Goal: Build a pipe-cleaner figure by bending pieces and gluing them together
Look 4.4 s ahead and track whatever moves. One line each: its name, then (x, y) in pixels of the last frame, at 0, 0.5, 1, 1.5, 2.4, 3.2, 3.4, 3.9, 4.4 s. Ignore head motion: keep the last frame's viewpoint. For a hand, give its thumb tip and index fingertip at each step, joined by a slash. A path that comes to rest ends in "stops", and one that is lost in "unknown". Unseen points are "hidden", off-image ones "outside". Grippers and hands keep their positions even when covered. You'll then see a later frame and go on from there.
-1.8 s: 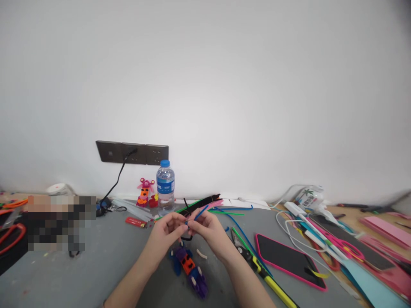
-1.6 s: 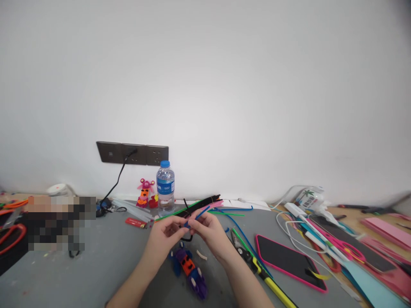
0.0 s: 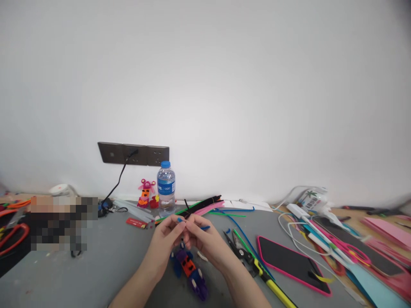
longer blue pipe-cleaner piece: (200, 228) (183, 226) (185, 226) (190, 226) (196, 225) (194, 222) (193, 222) (190, 222) (181, 221)
left hand: (185, 220)/(186, 225) (180, 216)/(178, 216) (184, 219)/(182, 219) (186, 222)/(181, 223) (194, 233)/(192, 235) (187, 230)/(188, 235) (186, 229)/(188, 224) (185, 225)/(185, 224) (184, 222)/(183, 218)
right hand: (186, 220)/(188, 233) (181, 228)/(183, 238) (184, 228)/(185, 234) (187, 229)/(188, 231) (191, 227)/(197, 225) (188, 225)/(193, 227) (189, 222)/(193, 227) (187, 222)/(189, 223) (187, 224)/(187, 226)

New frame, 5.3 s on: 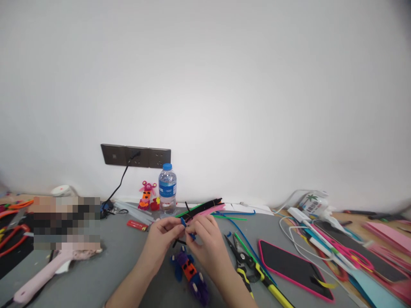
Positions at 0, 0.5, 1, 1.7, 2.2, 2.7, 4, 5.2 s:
longer blue pipe-cleaner piece: (183, 222) (180, 220) (186, 230) (191, 236) (191, 233) (191, 230) (186, 220) (188, 229)
left hand: (185, 225)/(182, 223) (181, 224)/(177, 222) (187, 234)/(182, 234) (192, 239)/(187, 239) (196, 237)/(192, 240) (193, 233)/(190, 236) (188, 226)/(183, 228) (185, 231)/(186, 229)
right hand: (191, 228)/(187, 238) (185, 231)/(182, 234) (189, 232)/(189, 234) (197, 225)/(190, 226) (191, 234)/(194, 236) (194, 223)/(192, 229) (198, 217)/(198, 220) (191, 228)/(192, 234)

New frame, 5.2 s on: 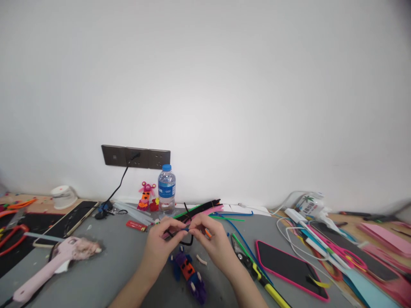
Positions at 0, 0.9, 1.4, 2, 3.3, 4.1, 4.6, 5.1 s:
longer blue pipe-cleaner piece: (187, 229) (188, 236) (191, 247) (190, 245) (190, 234) (190, 236) (190, 231) (191, 235)
left hand: (183, 231)/(185, 229) (188, 236)/(186, 237) (192, 249)/(189, 248) (191, 248)/(188, 248) (190, 232)/(187, 233) (188, 234)/(188, 239) (187, 230)/(186, 233) (185, 235)/(187, 239)
right hand: (190, 228)/(190, 234) (188, 234)/(190, 239) (190, 247)/(192, 248) (190, 246)/(191, 235) (192, 232)/(193, 237) (190, 235)/(193, 240) (193, 229)/(194, 232) (194, 229)/(194, 232)

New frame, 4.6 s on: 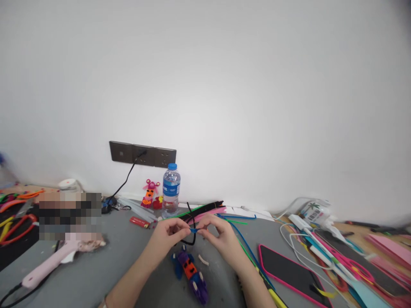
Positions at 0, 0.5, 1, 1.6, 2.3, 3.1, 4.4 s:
longer blue pipe-cleaner piece: (194, 230) (194, 234) (196, 234) (206, 257) (205, 262) stops
short blue pipe-cleaner piece: hidden hidden hidden (228, 237) hidden hidden (202, 240)
left hand: (190, 229)/(189, 232) (188, 233)/(190, 238) (187, 234)/(190, 238) (197, 253)/(202, 257) (198, 253)/(201, 259) (193, 237)/(195, 243) (197, 240)/(198, 247)
right hand: (197, 228)/(198, 231) (198, 229)/(198, 232) (201, 227)/(200, 229) (235, 241)/(230, 236) (231, 231)/(228, 234) (200, 238)/(199, 231) (200, 245)/(200, 241)

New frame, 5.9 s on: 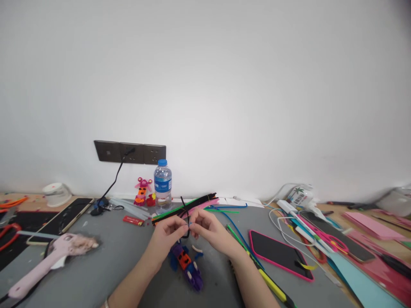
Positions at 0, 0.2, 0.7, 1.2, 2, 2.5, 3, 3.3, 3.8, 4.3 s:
left hand: (191, 224)/(188, 233) (191, 229)/(187, 238) (190, 224)/(187, 231) (188, 221)/(185, 228) (186, 220)/(183, 228) (190, 231)/(186, 238) (187, 224)/(185, 226) (186, 221)/(183, 224) (189, 235)/(185, 242) (188, 221)/(186, 228)
right hand: (189, 224)/(193, 226) (190, 227)/(192, 229) (190, 216)/(194, 221) (186, 218)/(189, 222) (185, 218)/(189, 223) (184, 227)/(189, 230) (187, 216)/(191, 219) (185, 217)/(188, 221) (186, 235)/(189, 237) (188, 215)/(190, 221)

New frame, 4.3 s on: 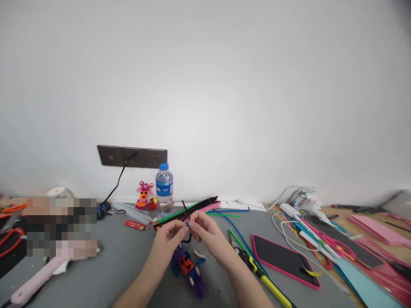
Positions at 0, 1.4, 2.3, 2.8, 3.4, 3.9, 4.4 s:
short blue pipe-cleaner piece: (187, 223) (194, 238) (192, 236) (186, 227) (187, 228) stops
left hand: (190, 225)/(188, 232) (194, 239)/(192, 245) (193, 235)/(190, 240) (188, 224)/(186, 232) (189, 224)/(188, 234) (190, 226)/(189, 237) (190, 227)/(189, 238)
right hand: (189, 219)/(192, 225) (197, 225)/(197, 228) (202, 209)/(207, 221) (187, 229)/(185, 227) (188, 226)/(189, 229) stops

